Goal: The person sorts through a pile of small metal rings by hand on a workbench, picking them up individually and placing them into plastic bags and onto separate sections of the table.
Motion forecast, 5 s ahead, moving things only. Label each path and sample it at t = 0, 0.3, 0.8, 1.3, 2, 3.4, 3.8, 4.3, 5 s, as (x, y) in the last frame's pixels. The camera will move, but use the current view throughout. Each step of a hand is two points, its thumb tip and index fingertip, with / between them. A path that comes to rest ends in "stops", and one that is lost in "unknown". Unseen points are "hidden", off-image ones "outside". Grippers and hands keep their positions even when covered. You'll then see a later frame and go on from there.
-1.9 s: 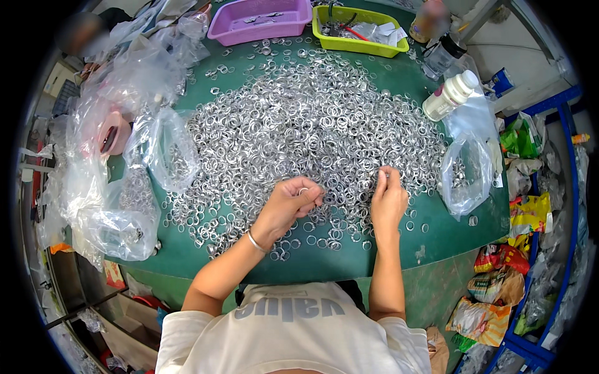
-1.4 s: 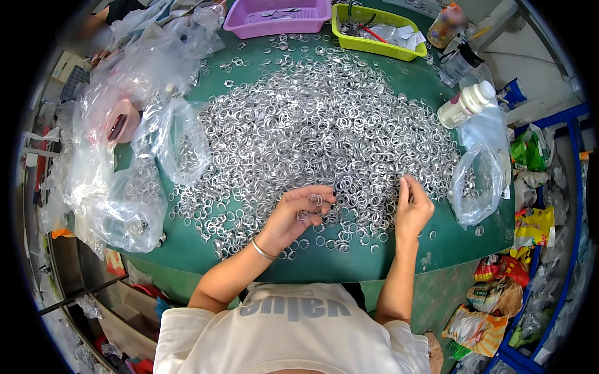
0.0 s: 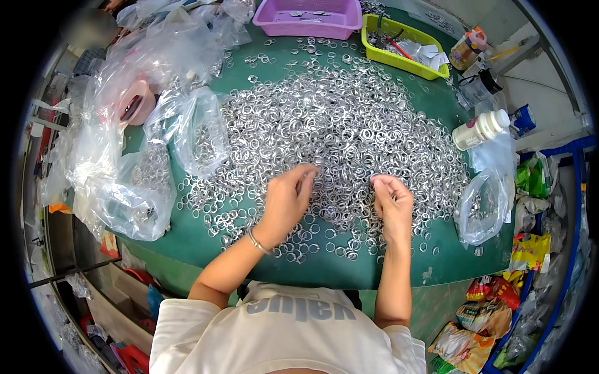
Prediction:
handful of small metal rings: (300, 187) (296, 185) (287, 180) (290, 193) (294, 209) hidden hidden (275, 222) (294, 234)
left hand: (316, 177)/(317, 171) (326, 146)/(323, 140) (292, 164)/(303, 162) (294, 158)/(306, 162) (298, 189)/(312, 188) (296, 187)/(298, 176) (298, 176)/(297, 172) (281, 204)/(288, 203) (300, 215)/(311, 214)
right hand: (376, 179)/(371, 180) (360, 153)/(363, 146) (343, 154)/(347, 143) (339, 152)/(338, 149) (334, 158)/(317, 166) (359, 201)/(356, 195) (336, 206)/(337, 196) (365, 209)/(367, 206) (342, 210)/(348, 202)

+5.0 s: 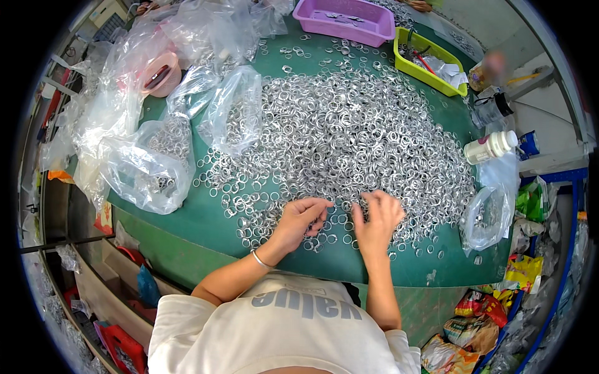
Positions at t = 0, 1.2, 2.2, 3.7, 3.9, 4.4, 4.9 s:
left hand: (322, 205)/(332, 206) (313, 217)/(322, 216) (317, 220)/(326, 219) (309, 217)/(317, 216) stops
right hand: (361, 205)/(369, 198) (361, 220)/(363, 214) (341, 211)/(342, 206) (337, 199)/(342, 197) (342, 199)/(344, 200) (328, 205)/(326, 196) (349, 203)/(345, 204)

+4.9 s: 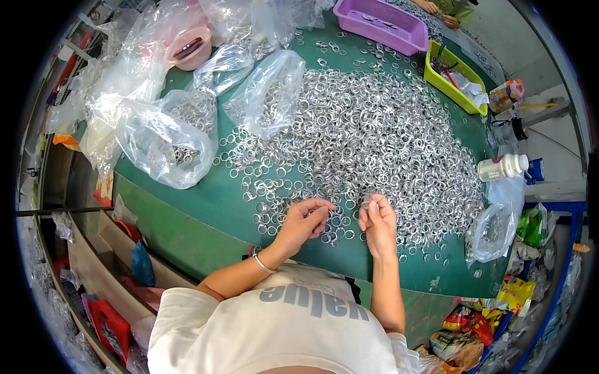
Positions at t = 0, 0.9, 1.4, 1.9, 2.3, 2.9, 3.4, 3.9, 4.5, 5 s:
handful of small metal rings: hidden hidden (305, 213) (302, 215) (305, 229) (304, 230) (320, 234) (275, 103) (254, 99) hidden
left hand: (326, 210)/(335, 209) (322, 215)/(331, 214) (320, 210)/(326, 204) (319, 210)/(326, 206) (315, 210)/(324, 210) (315, 211)/(323, 212) (327, 212)/(339, 215) (264, 90)/(271, 86) (240, 90)/(250, 86) (256, 94)/(253, 75)
right hand: (371, 201)/(367, 201) (345, 198)/(349, 195) (370, 197)/(367, 199) (343, 193)/(345, 189) (371, 199)/(363, 199) (351, 200)/(353, 199) (324, 227)/(325, 225) (330, 216)/(327, 209) (330, 203)/(327, 198) (419, 179)/(418, 173)

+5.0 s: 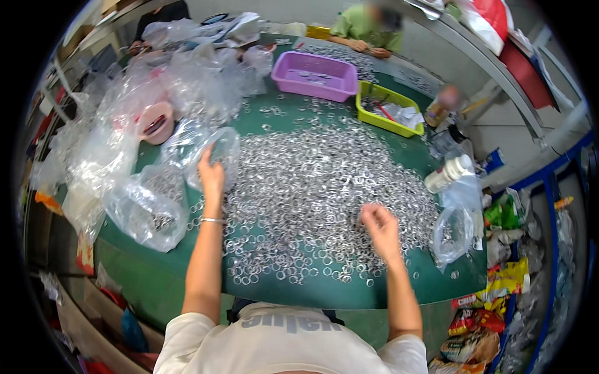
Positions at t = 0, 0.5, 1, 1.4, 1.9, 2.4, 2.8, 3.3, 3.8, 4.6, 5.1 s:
clear water bottle with black rim and strap: (444, 143) (444, 142) (446, 139) (424, 157) (406, 304) (421, 357) (411, 372) (389, 366) outside outside outside
round black and silver bottle lid: (456, 135) (456, 135) (457, 129) (461, 138) (437, 330) outside outside outside (433, 367) hidden hidden
left hand: (215, 163)/(210, 147) (222, 216)/(233, 215) (234, 214)/(244, 213) (351, 236)/(356, 200) (396, 321)/(405, 279) outside/(436, 338) outside/(426, 355) outside/(410, 367) outside/(400, 373) outside outside
right hand: (364, 211)/(363, 206) (454, 132)/(468, 123) (449, 128)/(461, 121) (445, 136)/(460, 125) (415, 336)/(444, 305) outside/(462, 359) outside outside outside/(432, 349) (368, 354)/(373, 352) (364, 345)/(368, 344)

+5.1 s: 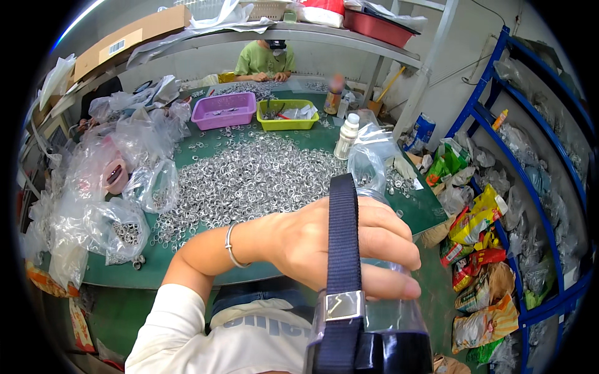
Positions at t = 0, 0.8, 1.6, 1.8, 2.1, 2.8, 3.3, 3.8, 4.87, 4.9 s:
clear water bottle with black rim and strap: (370, 323) (376, 321) (368, 306) (367, 304) (364, 301) (363, 293) (363, 296) (363, 299) (362, 273) (361, 276)
left hand: (378, 290)/(407, 283) (388, 284)/(423, 287) (377, 271)/(413, 271) unknown
right hand: (365, 330)/(370, 328) (364, 322)/(369, 321) (363, 318)/(369, 316) (363, 317)/(368, 315) (363, 316)/(368, 314) (363, 313)/(368, 311) (363, 311)/(368, 309) (364, 310)/(369, 308) (414, 291)/(439, 232) (410, 295)/(436, 236)

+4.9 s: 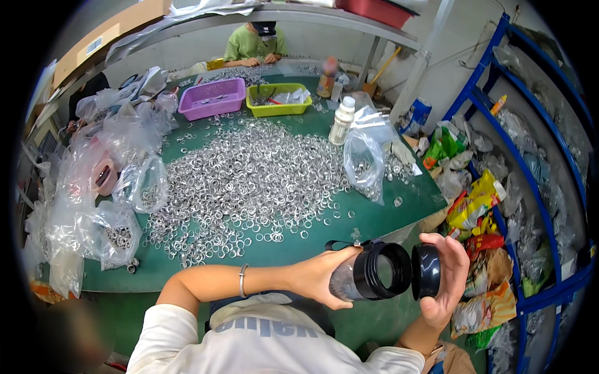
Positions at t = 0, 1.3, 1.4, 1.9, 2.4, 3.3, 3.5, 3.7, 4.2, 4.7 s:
clear water bottle with black rim and strap: (363, 275) (347, 253) (340, 249) (324, 229) (331, 237) (284, 161) (308, 136) (302, 105) (310, 94) (325, 105)
round black and silver bottle lid: (426, 272) (376, 233) (370, 224) (349, 207) (359, 213) (300, 138) (302, 92) (300, 69) (312, 70) (327, 82)
left hand: (350, 309)/(371, 260) (351, 275)/(347, 242) (348, 269)/(345, 236) (341, 255)/(333, 220) (346, 259)/(348, 225) (301, 195)/(285, 159) (272, 179)/(260, 148) (220, 209)/(215, 189) (190, 276)/(181, 267) (198, 289)/(192, 283)
right hand: (416, 302)/(444, 236) (367, 267)/(383, 214) (361, 256)/(374, 205) (340, 232)/(354, 192) (345, 236)/(355, 190) (300, 158)/(311, 120) (295, 106)/(312, 85) (293, 79)/(307, 61) (306, 74)/(318, 65) (319, 86)/(330, 75)

